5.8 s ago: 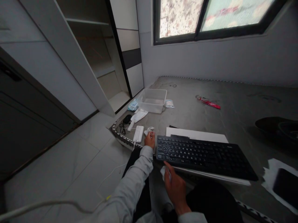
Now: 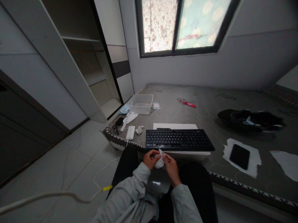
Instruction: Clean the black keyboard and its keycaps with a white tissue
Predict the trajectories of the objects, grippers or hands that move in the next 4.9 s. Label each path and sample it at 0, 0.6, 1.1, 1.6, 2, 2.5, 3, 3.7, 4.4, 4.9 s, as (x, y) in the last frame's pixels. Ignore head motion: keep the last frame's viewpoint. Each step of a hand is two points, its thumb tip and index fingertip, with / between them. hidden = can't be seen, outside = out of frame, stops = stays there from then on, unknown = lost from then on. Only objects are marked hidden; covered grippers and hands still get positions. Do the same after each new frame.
left hand: (160, 157)/(159, 154) (161, 157)/(161, 154) (157, 154)/(158, 153) (159, 154)/(160, 155) (160, 156)/(160, 154) (159, 155)/(159, 154) (157, 154)/(157, 154) (156, 153)/(156, 149) (162, 159)/(161, 153) (162, 159)/(161, 154)

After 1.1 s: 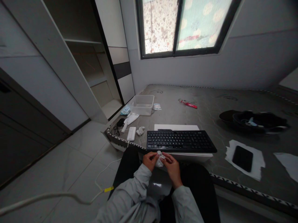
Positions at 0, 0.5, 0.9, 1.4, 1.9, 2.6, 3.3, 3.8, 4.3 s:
white tissue: (160, 160) (161, 161) (161, 160) (160, 161) (160, 161) (160, 158) (164, 166) stops
left hand: (159, 155)/(160, 155) (160, 155)/(161, 157) (162, 158)/(162, 155) (160, 156)/(161, 156) (159, 156)/(159, 155) (158, 154)/(157, 151) (164, 161)/(163, 154) (163, 160)/(162, 155) (160, 158)/(160, 155)
right hand: (162, 158)/(163, 153) (163, 157)/(164, 154) (163, 157)/(164, 156) (163, 157)/(161, 155) (163, 157)/(160, 155) (163, 156)/(161, 155) (164, 156)/(161, 156) (165, 155)/(162, 156) (167, 155)/(164, 156)

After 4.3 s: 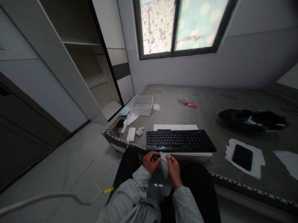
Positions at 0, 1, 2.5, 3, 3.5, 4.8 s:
small black keycap: (158, 157) (157, 146) hidden hidden hidden hidden
left hand: (160, 158)/(159, 155) (158, 146)/(158, 145) (158, 146)/(157, 144) (158, 146)/(158, 145) (158, 147)/(158, 147) (158, 150)/(159, 148)
right hand: (167, 155)/(164, 156) (165, 155)/(163, 157) (164, 156)/(162, 157) (162, 156)/(161, 157) (162, 157)/(161, 158) (159, 157)/(159, 156)

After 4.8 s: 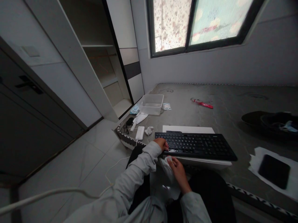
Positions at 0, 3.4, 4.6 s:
white tissue: (167, 166) (164, 169) (171, 156)
long black spacebar keycap: hidden (151, 126) (171, 162)
left hand: (167, 151)/(167, 149) (149, 130)/(150, 128) (169, 167)/(170, 161)
right hand: (168, 159)/(167, 158) (166, 161)/(162, 162) (171, 163)/(172, 157)

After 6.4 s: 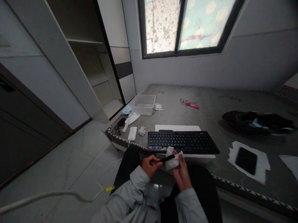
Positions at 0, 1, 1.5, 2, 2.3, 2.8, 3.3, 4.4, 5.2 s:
white tissue: (172, 159) (167, 158) (167, 156) stops
right hand: (181, 155)/(177, 152) (172, 155)/(167, 154) (173, 155)/(168, 155) (171, 156)/(168, 154) (172, 156)/(168, 154) (170, 156)/(169, 154) (172, 155)/(169, 155) (170, 156)/(171, 153) (170, 156)/(168, 153)

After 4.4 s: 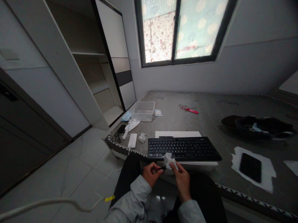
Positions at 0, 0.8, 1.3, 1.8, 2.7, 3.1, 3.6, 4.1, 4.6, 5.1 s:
white tissue: (169, 163) (167, 163) (169, 163) (170, 163) (169, 162) (168, 164) (169, 164) (172, 163) (165, 162) (164, 167)
long black spacebar keycap: (164, 168) (164, 168) (166, 168) (165, 168) (167, 169) (167, 170) (168, 167) (167, 165) (164, 169) (169, 173)
left hand: (163, 171)/(160, 170) (162, 170)/(159, 170) (163, 172)/(160, 171) (163, 172)/(160, 171) (164, 174)/(162, 172) (166, 176)/(162, 174) (165, 175)/(161, 173) (163, 172)/(160, 172) (165, 175)/(161, 173) (159, 165)/(161, 173)
right hand: (171, 163)/(172, 160) (171, 164)/(169, 161) (174, 163)/(171, 161) (172, 163)/(171, 161) (175, 163)/(173, 161) (174, 163)/(170, 162) (175, 163)/(171, 162) (178, 162)/(174, 158) (167, 165)/(163, 163) (168, 164)/(164, 164)

